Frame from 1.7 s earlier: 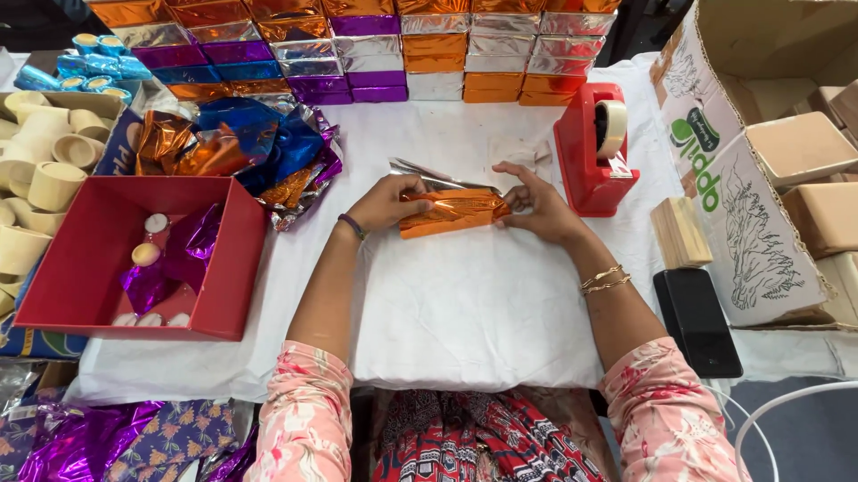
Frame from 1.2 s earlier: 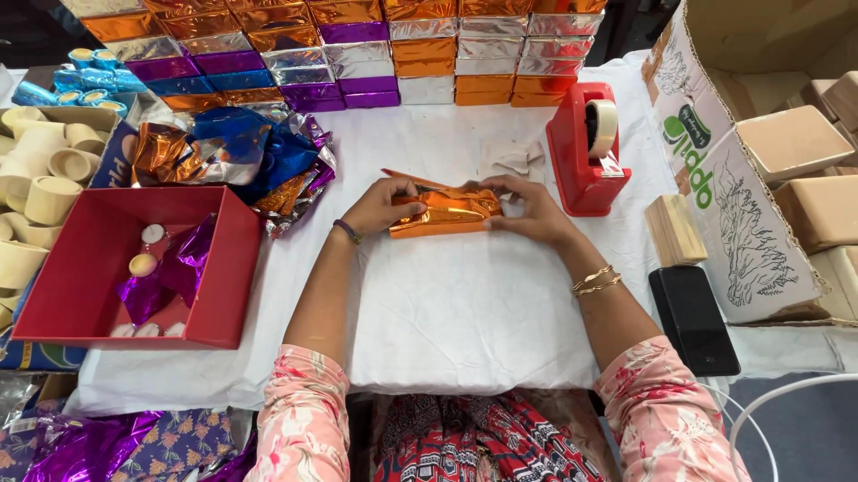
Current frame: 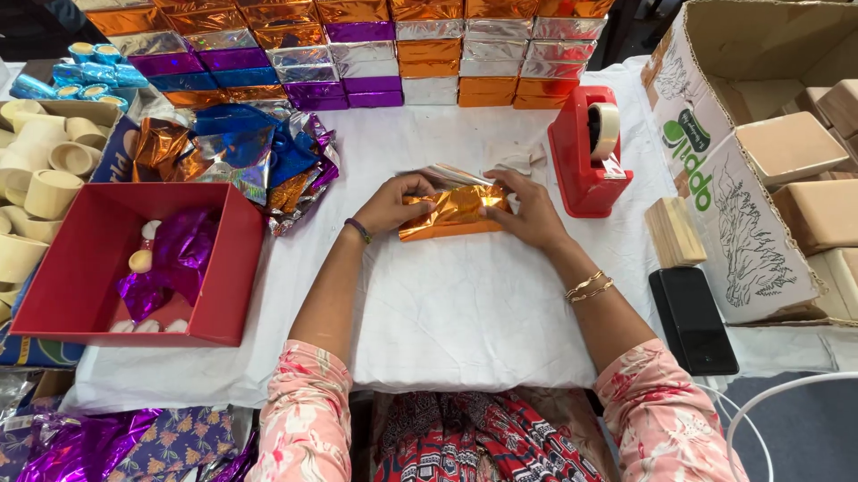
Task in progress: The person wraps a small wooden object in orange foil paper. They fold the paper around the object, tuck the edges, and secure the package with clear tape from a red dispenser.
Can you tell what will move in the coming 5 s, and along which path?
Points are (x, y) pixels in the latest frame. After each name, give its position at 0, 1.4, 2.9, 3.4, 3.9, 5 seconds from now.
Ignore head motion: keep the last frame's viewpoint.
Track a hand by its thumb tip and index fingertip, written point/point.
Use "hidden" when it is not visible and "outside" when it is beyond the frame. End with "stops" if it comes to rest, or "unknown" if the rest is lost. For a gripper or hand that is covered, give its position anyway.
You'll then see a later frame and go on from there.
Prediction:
orange foil wrapper with wooden block: (453, 209) (457, 210) (463, 211) stops
left hand: (437, 208)/(429, 205) (461, 208)/(453, 199) (460, 242)/(461, 201) (458, 249)/(467, 211) (464, 250)/(470, 201) (466, 248)/(472, 200)
right hand: (480, 215)/(485, 175) (484, 199)/(496, 210) (504, 206)/(501, 168) (486, 198)/(496, 182) (504, 165)/(515, 150) (494, 214)/(503, 223)

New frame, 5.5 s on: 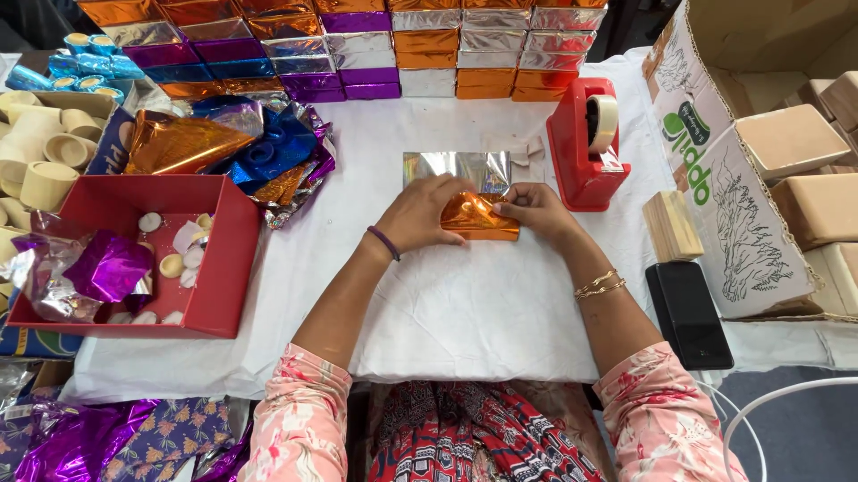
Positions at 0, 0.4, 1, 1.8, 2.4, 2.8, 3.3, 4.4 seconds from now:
left hand: (462, 246)/(471, 187) (425, 216)/(405, 162) (419, 198)/(418, 192) (446, 241)/(448, 204) (443, 209)/(429, 214) (440, 202)/(436, 208) (454, 245)/(451, 185) (443, 218)/(434, 199)
right hand: (495, 207)/(503, 211) (497, 205)/(508, 212) (491, 202)/(501, 210) (476, 203)/(484, 178) (477, 201)/(485, 183) (479, 202)/(483, 187) (479, 203)/(487, 189) (476, 207)/(481, 194)

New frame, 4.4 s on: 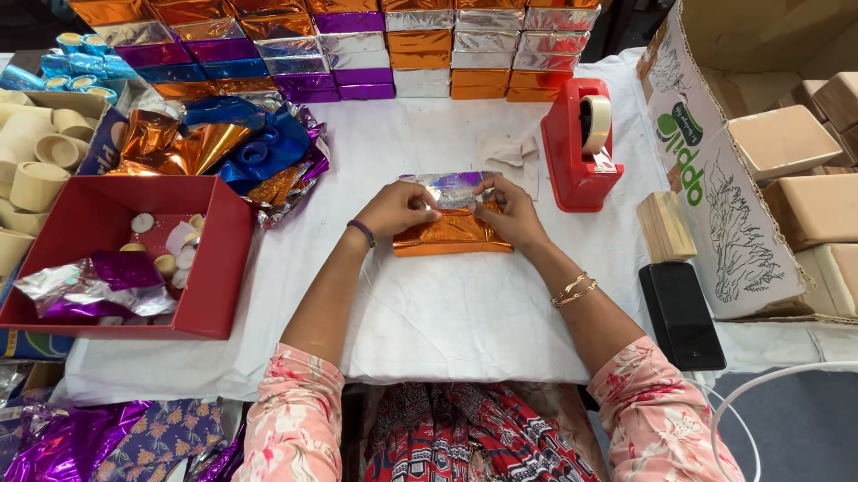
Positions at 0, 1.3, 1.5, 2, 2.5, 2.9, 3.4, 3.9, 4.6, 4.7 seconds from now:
piece of clear tape: hidden hidden hidden (602, 164) (615, 169) (610, 174) (606, 178) (618, 183) (450, 210) (451, 198)
left hand: (439, 218)/(430, 199) (441, 253)/(446, 223) (441, 253)/(435, 237) (444, 255)/(436, 234) (444, 253)/(445, 216) (443, 256)/(444, 219) (442, 256)/(444, 219) (443, 257)/(442, 222) (442, 257)/(455, 179) (444, 258)/(454, 171)
right hand: (471, 207)/(477, 195) (477, 264)/(472, 221) (486, 237)/(483, 191) (612, 156)/(617, 163) (619, 156)/(613, 163) (618, 167)/(659, 143) (610, 184)/(646, 150) (611, 184)/(648, 153) (452, 227)/(439, 215) (456, 215)/(443, 199)

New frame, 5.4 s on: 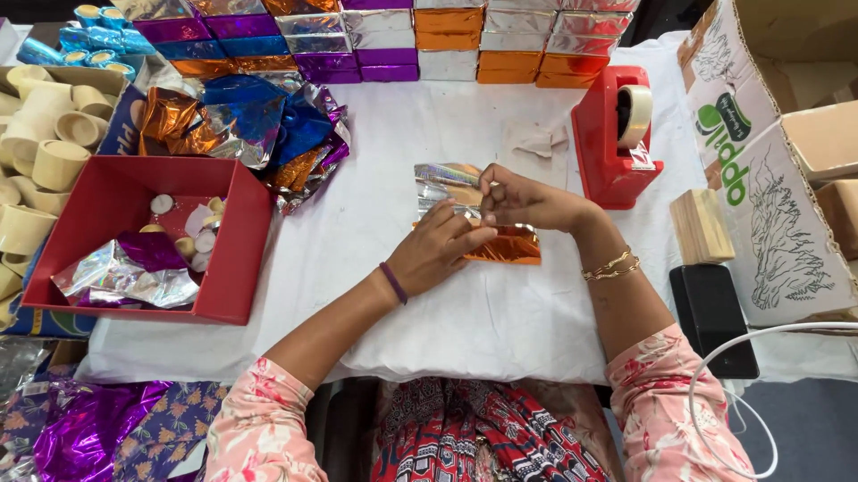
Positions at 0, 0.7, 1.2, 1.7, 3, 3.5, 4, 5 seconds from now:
orange foil wrapper with wooden block: (479, 228) (478, 228) (486, 219) (479, 214) (479, 229) (485, 216) (482, 213) (458, 203)
left hand: (466, 259)/(492, 226) (466, 254)/(493, 231) (470, 248)/(489, 197) (471, 221)/(457, 165) (453, 250)/(450, 232) (450, 233)/(447, 220) (449, 221)/(444, 212) (421, 201)/(425, 187)
right hand: (490, 217)/(484, 196) (490, 225)/(491, 199) (507, 185)/(530, 152) (523, 196)/(526, 177) (515, 249)/(508, 228) (547, 197)/(524, 159) (520, 220)/(514, 154) (491, 208)/(486, 191)

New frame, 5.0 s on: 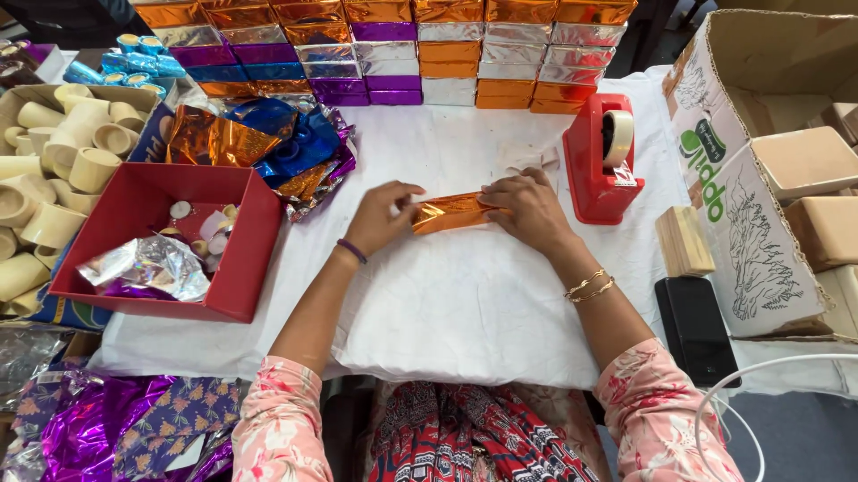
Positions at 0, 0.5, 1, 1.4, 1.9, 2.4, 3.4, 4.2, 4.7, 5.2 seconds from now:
orange foil wrapper with wooden block: (456, 212) (457, 208) (471, 204) (476, 206) stops
piece of clear tape: hidden hidden hidden (624, 170) (630, 173) (628, 183) (487, 185) (469, 186) (474, 187) hidden
left hand: (421, 208)/(426, 196) (431, 220)/(423, 208) (458, 208)/(465, 200) (458, 208)/(467, 197) (458, 209)/(465, 198) (460, 213)/(465, 197) (466, 217)/(468, 180) (464, 212)/(461, 180) stops
right hand: (487, 217)/(483, 201) (487, 215)/(485, 200) (490, 211)/(486, 195) (630, 166)/(638, 170) (637, 170)/(636, 174) (637, 180)/(675, 152) (487, 187)/(495, 165) (473, 191)/(480, 160) (478, 193)/(507, 167) (481, 189)/(502, 185)

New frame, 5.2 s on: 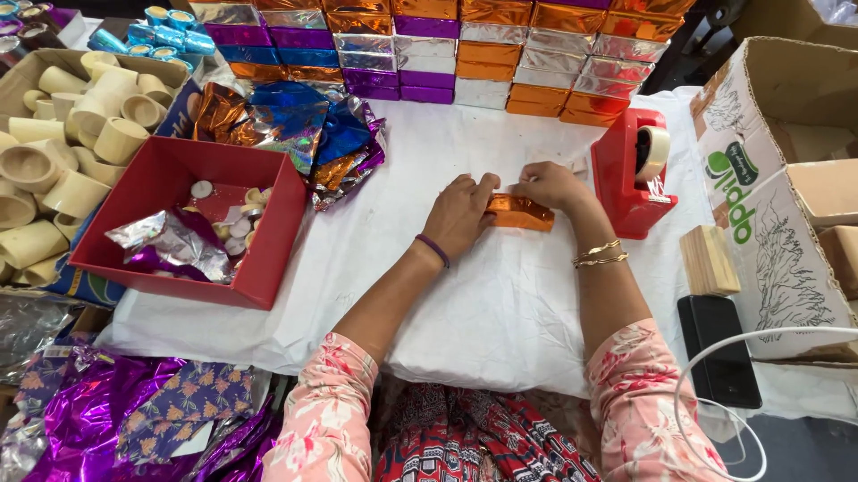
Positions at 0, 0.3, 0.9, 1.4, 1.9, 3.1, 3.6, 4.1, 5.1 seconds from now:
orange foil wrapper with wooden block: (507, 212) (505, 212) (508, 165) (485, 183) (480, 188) (483, 198) (496, 181) (492, 190) (486, 195)
left hand: (492, 217)/(493, 187) (492, 217)/(494, 188) (463, 177)/(435, 125) (481, 184)/(473, 159) (476, 180)/(466, 165) (457, 192)/(465, 190) (471, 181)/(464, 163) (483, 196)/(483, 174) (474, 182)/(474, 179)
right hand: (506, 196)/(527, 193) (533, 195)/(511, 196) (508, 189)/(526, 162) (489, 209)/(513, 171) (488, 220)/(491, 179) (493, 214)/(498, 181) (493, 207)/(524, 165) (488, 215)/(502, 176) (487, 215)/(518, 169)

